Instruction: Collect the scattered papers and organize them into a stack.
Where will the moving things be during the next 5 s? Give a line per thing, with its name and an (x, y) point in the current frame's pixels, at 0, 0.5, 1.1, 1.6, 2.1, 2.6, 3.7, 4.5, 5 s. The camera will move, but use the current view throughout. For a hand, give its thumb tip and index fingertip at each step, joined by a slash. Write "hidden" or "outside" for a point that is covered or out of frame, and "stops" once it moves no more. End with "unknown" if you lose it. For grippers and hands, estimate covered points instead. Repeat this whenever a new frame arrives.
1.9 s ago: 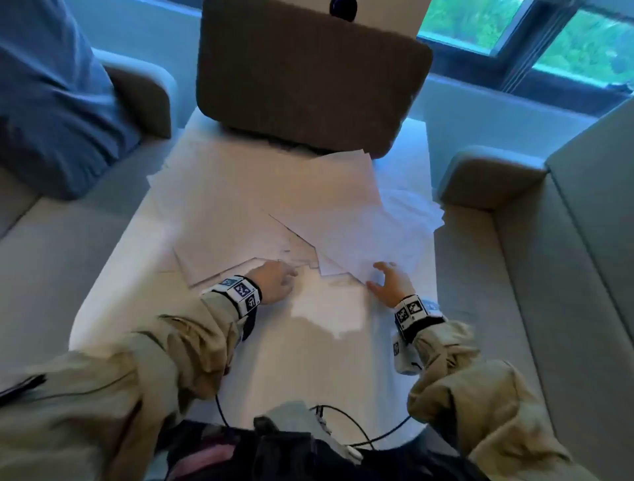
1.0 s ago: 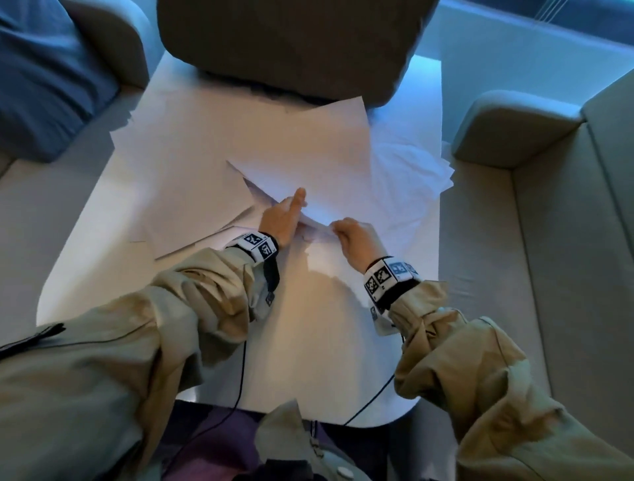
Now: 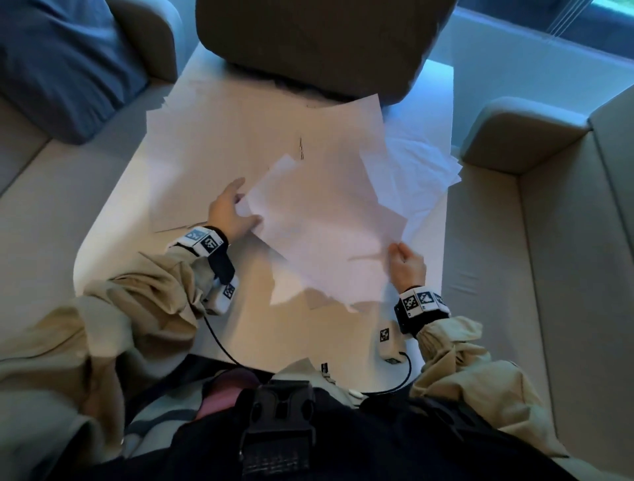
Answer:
blank white paper sheets: (325, 226) (338, 242) (342, 260) (328, 265) (310, 280) (306, 282) (306, 282) (306, 282) hidden
blank white paper sheet: (343, 137) (343, 137) (343, 137) (343, 137) (343, 137) (343, 137) (344, 161) (312, 243) (314, 289)
left hand: (263, 216)/(241, 177) (277, 209)/(276, 192) (290, 183)/(282, 168) (247, 228)/(254, 218) (236, 264)/(233, 255) (240, 273)/(223, 260) (238, 273)/(225, 265) (222, 264)/(221, 259) (237, 210)/(244, 204)
right hand: (392, 247)/(383, 252) (401, 274)/(402, 279) (394, 293)/(398, 292) (410, 284)/(408, 281) (372, 280)/(394, 264) (372, 214)/(402, 205) (359, 212)/(401, 206) (383, 252)/(385, 249) (377, 279)/(393, 261)

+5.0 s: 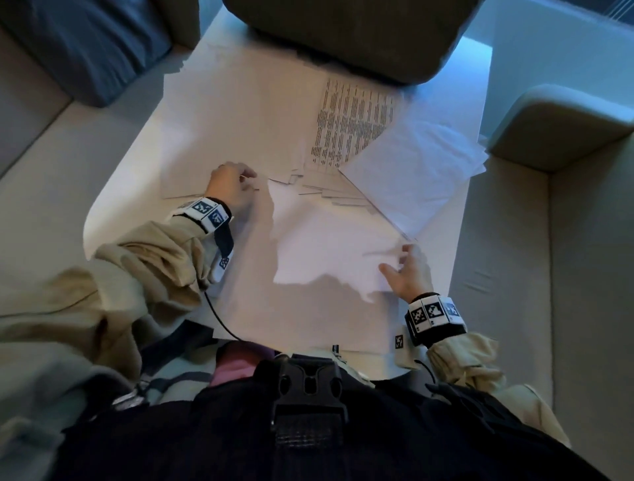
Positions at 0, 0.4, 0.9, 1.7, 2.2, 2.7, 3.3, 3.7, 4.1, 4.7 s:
bunch of white paper sheets: (218, 131) (218, 131) (218, 131) (218, 131) (222, 107) (401, 98) (373, 172) (368, 170) (360, 153) (332, 251)
left hand: (247, 183)/(254, 177) (276, 184)/(258, 164) (271, 178)/(255, 155) (269, 176)/(247, 150) (242, 143)/(245, 125) (301, 91)/(314, 69) (314, 134)/(306, 141) (266, 146)/(261, 153) (283, 112)/(281, 122) (247, 174)/(244, 167)
right hand: (383, 266)/(403, 249) (377, 268)/(395, 243) (377, 269)/(396, 242) (376, 269)/(397, 243) (394, 252)/(403, 241) (380, 197)/(431, 167) (456, 181)/(463, 178) (469, 193)/(474, 195) (433, 196)/(440, 211) (398, 261)/(409, 247)

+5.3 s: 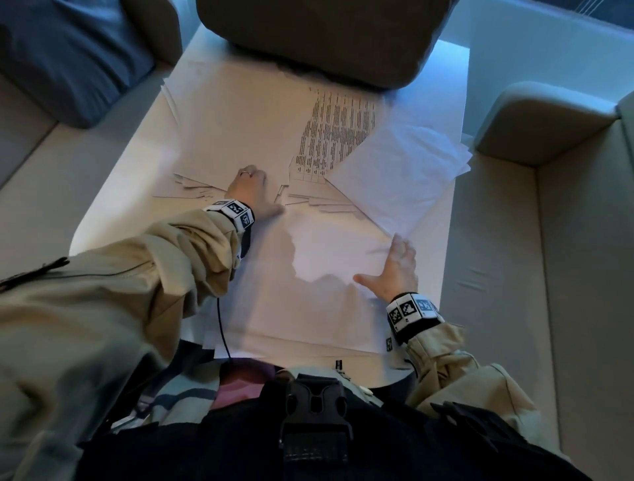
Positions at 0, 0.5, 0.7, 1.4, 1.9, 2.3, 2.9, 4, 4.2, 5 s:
pair of white paper sheets: (236, 129) (238, 122) (238, 123) (261, 123) (339, 134) (346, 188) (324, 292) (309, 295) stops
wrinkled white paper sheet: (398, 178) (398, 178) (398, 178) (398, 178) (398, 178) (398, 178) (398, 178) (398, 178) (400, 170) (381, 135)
left hand: (284, 207)/(262, 179) (242, 180)/(268, 148) (270, 191)/(277, 171) (260, 126)/(259, 130) (289, 85)/(292, 79) (259, 111)/(246, 60) (255, 235)/(254, 220) (254, 266)/(240, 234) (255, 266)/(240, 232) (266, 187)/(244, 171)
right hand: (356, 275)/(400, 236) (355, 280)/(399, 240) (355, 280)/(396, 240) (361, 272)/(397, 239) (391, 217)/(433, 195) (420, 215)/(428, 208) (401, 285)/(403, 281) (365, 219)/(391, 209) (384, 220)/(390, 204) (408, 197)/(401, 186)

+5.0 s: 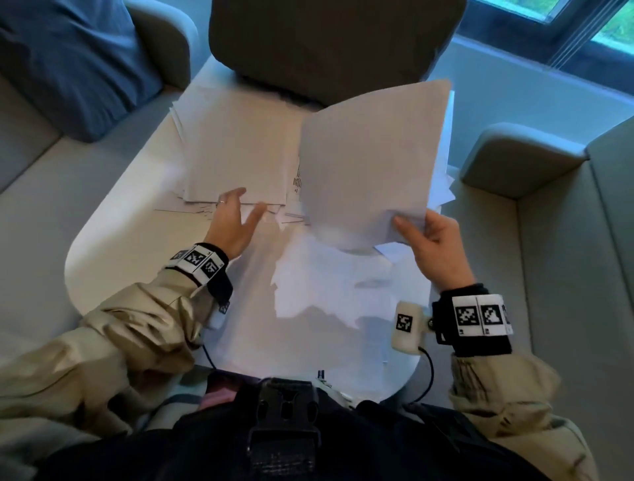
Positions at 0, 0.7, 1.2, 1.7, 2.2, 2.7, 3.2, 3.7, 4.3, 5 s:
wrinkled white paper sheet: (371, 164) (321, 279) (295, 296) (295, 296) (295, 296) (295, 296) hidden hidden hidden hidden
blank white paper sheet: hidden (390, 194) (390, 194) (389, 193) (396, 183) (344, 195) (312, 282) (299, 299) stops
paper sheet with printed table: (330, 161) (330, 161) (330, 161) (330, 161) (330, 161) (330, 161) (330, 161) (330, 161) (332, 164) (300, 252)
left hand: (265, 205)/(245, 190) (258, 271)/(251, 264) (242, 295)/(231, 250) (241, 296)/(234, 254) (240, 297)/(234, 254) (233, 217)/(221, 214) (254, 256)/(234, 233) (239, 290)/(223, 256) (237, 289)/(222, 255) (198, 210)/(203, 201)
right hand: (396, 219)/(389, 209) (393, 308)/(397, 311) (359, 232)/(368, 214) (349, 232)/(357, 219) (378, 211)/(368, 207) (391, 207)/(389, 202) (383, 292)/(391, 283) (357, 216)/(377, 217) (358, 211)/(367, 212) (375, 260)/(380, 251)

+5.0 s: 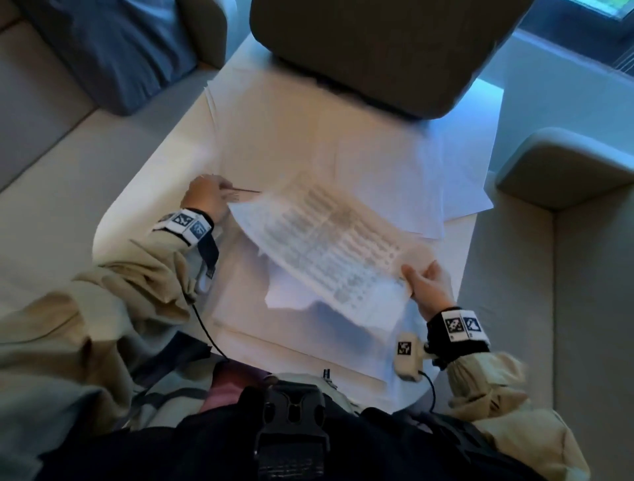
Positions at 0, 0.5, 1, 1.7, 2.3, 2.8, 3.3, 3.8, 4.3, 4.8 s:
paper sheet with printed table: (325, 250) (303, 299) (303, 299) (303, 299) (303, 299) hidden hidden hidden hidden hidden
blank white paper sheet: (267, 134) (267, 134) (271, 131) (365, 154) (329, 263) (311, 296) stops
thin bunch of white paper sheets: hidden hidden hidden hidden (265, 116) (265, 116) (265, 119) (294, 128) (356, 133) (378, 152)
left hand: (226, 196)/(231, 188) (295, 198)/(288, 180) (293, 181)/(287, 178) (298, 103)/(312, 95) (271, 157)/(272, 150) (299, 189)/(296, 164) (289, 163)/(291, 155) (304, 109)/(299, 106) (295, 62)/(302, 62) (274, 61)/(280, 61)
right hand: (403, 266)/(409, 256) (383, 290)/(404, 266) (378, 293)/(399, 268) (396, 224)/(442, 208) (400, 281)/(400, 271) (387, 311)/(413, 295) (386, 308)/(408, 289) (406, 269)/(419, 259) (394, 218)/(434, 212) (434, 210)/(439, 207)

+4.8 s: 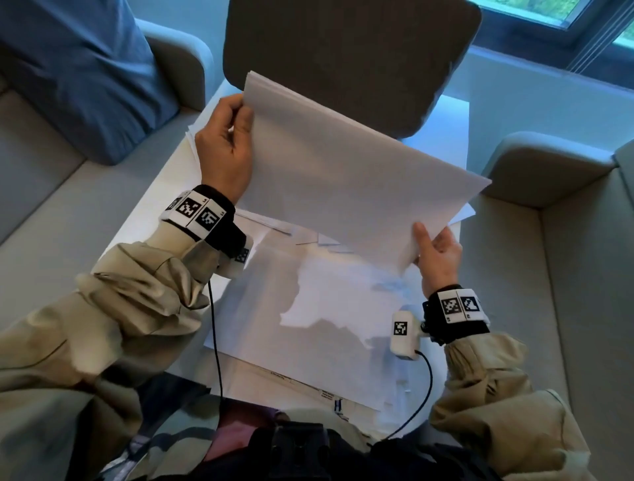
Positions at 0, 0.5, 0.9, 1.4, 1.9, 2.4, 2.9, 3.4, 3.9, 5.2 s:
thin bunch of white paper sheets: (352, 178) (329, 294) (313, 322) (313, 322) (313, 322) (313, 322) (313, 322) (313, 322) hidden hidden
blank white paper sheets: hidden (261, 162) (261, 162) (261, 162) (263, 163) (262, 161) (285, 154) (334, 198) (326, 319) (286, 333)
left hand: (243, 109)/(248, 108) (259, 193)/(262, 193) (292, 221)/(281, 200) (292, 230)/(287, 212) (282, 226)/(286, 219) (279, 215)/(279, 220) (278, 128)/(283, 122) (275, 144)/(262, 102) (262, 261)/(263, 222) (258, 297)/(248, 273)
right hand: (414, 225)/(419, 222) (408, 307)/(401, 297) (402, 337)/(418, 319) (384, 334)/(404, 306) (383, 335)/(404, 308) (384, 336)/(404, 307) (404, 272)/(409, 261) (375, 236)/(399, 213) (398, 326)/(402, 323) (370, 235)/(415, 238)

